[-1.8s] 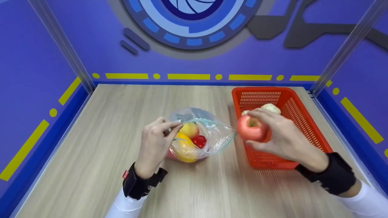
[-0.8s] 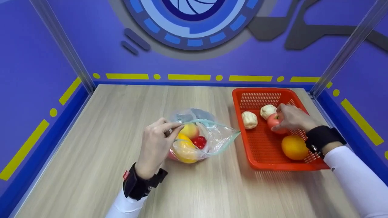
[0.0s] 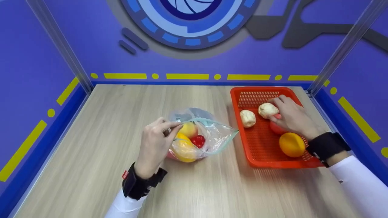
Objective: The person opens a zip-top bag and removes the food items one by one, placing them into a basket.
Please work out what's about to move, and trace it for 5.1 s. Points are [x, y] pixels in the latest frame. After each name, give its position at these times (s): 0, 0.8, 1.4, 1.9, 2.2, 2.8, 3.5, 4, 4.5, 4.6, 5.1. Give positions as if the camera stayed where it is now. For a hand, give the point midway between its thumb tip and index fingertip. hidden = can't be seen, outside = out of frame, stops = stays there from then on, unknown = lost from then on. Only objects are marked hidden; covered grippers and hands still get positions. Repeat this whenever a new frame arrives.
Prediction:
clear zip-top bag: [200, 134] [194, 131] [196, 133] [193, 135] [194, 135] [190, 135] [199, 136] stops
yellow mango: [183, 148] [183, 148] [183, 148] [178, 146] [181, 139] [200, 133] [248, 114] [257, 130] [257, 139] stops
right hand: [269, 113] [200, 145] [181, 138] [173, 143] [181, 140] [195, 136] [242, 114] [251, 126] [248, 135] [248, 135] [246, 123]

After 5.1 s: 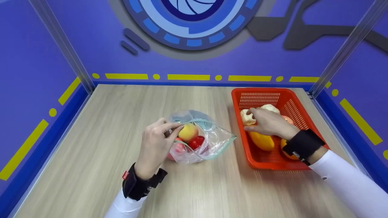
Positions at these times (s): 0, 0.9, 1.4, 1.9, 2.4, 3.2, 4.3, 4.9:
red bell pepper: [196, 143] [196, 143] hidden hidden hidden [192, 139] [246, 127] [267, 114]
right hand: [247, 124] [195, 143] [189, 141] [195, 143] [194, 145] [193, 140] [247, 127] [266, 114]

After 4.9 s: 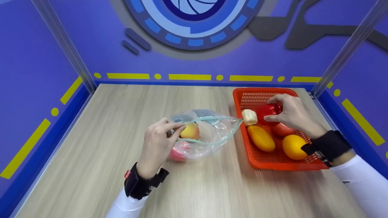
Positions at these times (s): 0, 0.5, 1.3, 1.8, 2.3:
red bell pepper: [268, 114] [265, 118] [263, 122] stops
right hand: [267, 114] [264, 118] [262, 122] [256, 117] [241, 133]

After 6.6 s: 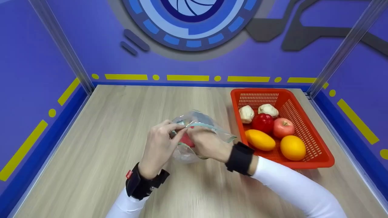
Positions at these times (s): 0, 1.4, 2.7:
pinkish-red apple: [189, 139] [263, 144] [261, 151]
right hand: [192, 140] [258, 147] [239, 147]

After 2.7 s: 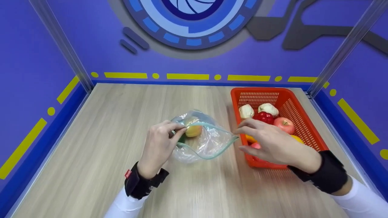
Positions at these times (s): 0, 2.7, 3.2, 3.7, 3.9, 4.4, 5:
pale yellow peach: [193, 128] [193, 134] [212, 138] [250, 136] [259, 126] [258, 118] [249, 119]
right hand: [239, 146] [199, 130] [212, 146] [248, 143] [258, 133] [256, 122] [247, 120]

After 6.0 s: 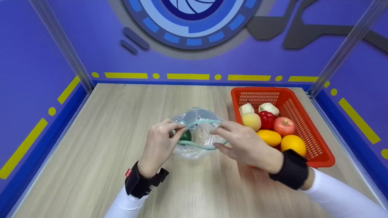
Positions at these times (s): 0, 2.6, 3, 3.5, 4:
clear zip-top bag: [199, 133] [202, 120] [204, 119] [201, 118] hidden
dark green lime: [185, 137] [204, 130] [215, 154] [256, 137] hidden
right hand: [214, 142] [203, 134] [208, 157] [247, 142] unknown

